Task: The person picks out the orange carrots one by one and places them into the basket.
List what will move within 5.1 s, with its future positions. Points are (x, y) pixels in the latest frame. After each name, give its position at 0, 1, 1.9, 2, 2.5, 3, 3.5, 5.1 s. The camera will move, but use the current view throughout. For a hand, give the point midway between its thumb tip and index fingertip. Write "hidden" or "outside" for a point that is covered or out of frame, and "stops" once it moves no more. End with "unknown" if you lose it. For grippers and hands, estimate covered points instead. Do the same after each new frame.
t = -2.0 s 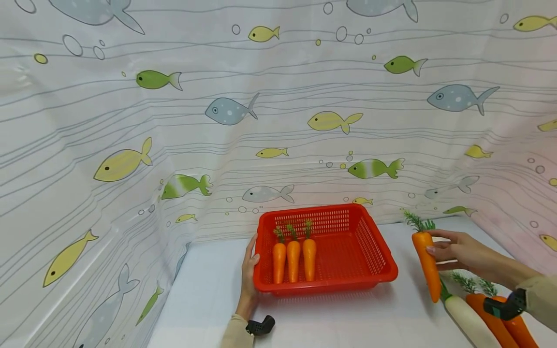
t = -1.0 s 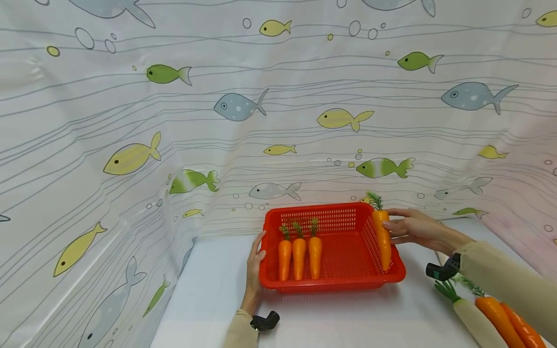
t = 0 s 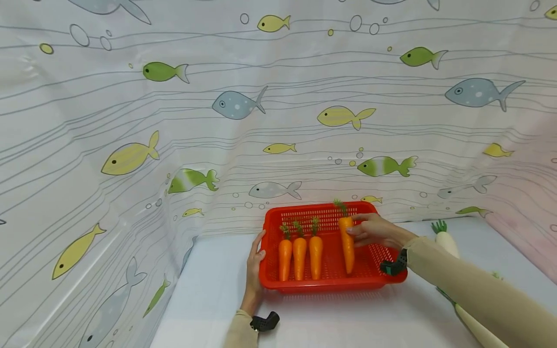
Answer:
orange carrot with green top: (347, 243) (335, 249) (333, 255) stops
right hand: (344, 226) (330, 237) (326, 244) (327, 245) (327, 246) (327, 247) (328, 248) (431, 255)

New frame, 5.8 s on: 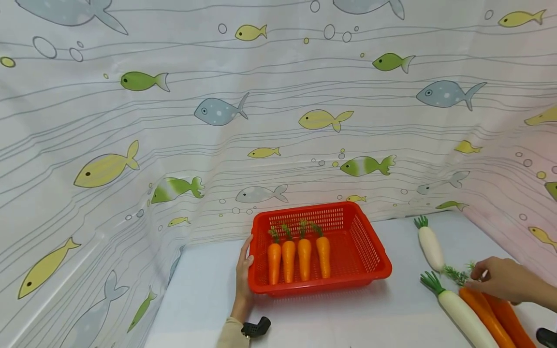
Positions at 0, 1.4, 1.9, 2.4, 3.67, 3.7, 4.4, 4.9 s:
orange carrot with green top: (486, 316) (479, 310) (475, 303) (471, 297) (392, 251) (390, 250) (356, 240) (337, 241)

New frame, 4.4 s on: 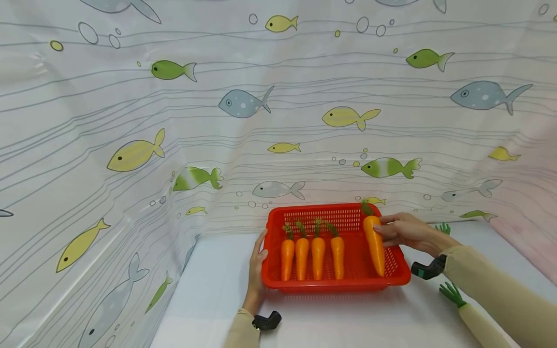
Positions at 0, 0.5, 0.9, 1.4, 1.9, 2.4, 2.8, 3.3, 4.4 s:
orange carrot with green top: (375, 244) (355, 243) (352, 249) (351, 251) (349, 252) (348, 253) (349, 254) (349, 255) (356, 256)
right hand: (370, 226) (353, 226) (346, 237) (345, 240) (343, 241) (341, 244) (341, 246) (341, 248) (347, 230)

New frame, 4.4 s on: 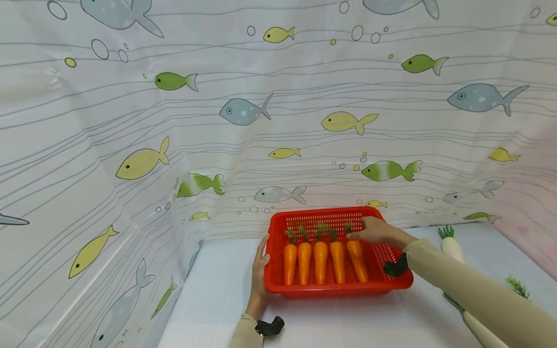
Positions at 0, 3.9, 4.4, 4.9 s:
darker orange carrot with green top: hidden (501, 299) (479, 277) (438, 258)
right hand: (349, 234) (488, 277) (468, 252) (429, 234)

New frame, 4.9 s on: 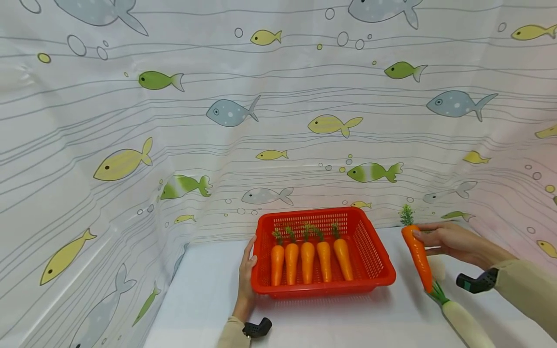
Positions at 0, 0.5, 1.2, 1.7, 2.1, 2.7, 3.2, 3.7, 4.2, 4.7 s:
darker orange carrot with green top: (419, 256) (390, 248) (355, 245) (348, 248) (348, 252) (349, 254) stops
right hand: (410, 233) (378, 226) (348, 227) (341, 230) (340, 237) (342, 241) stops

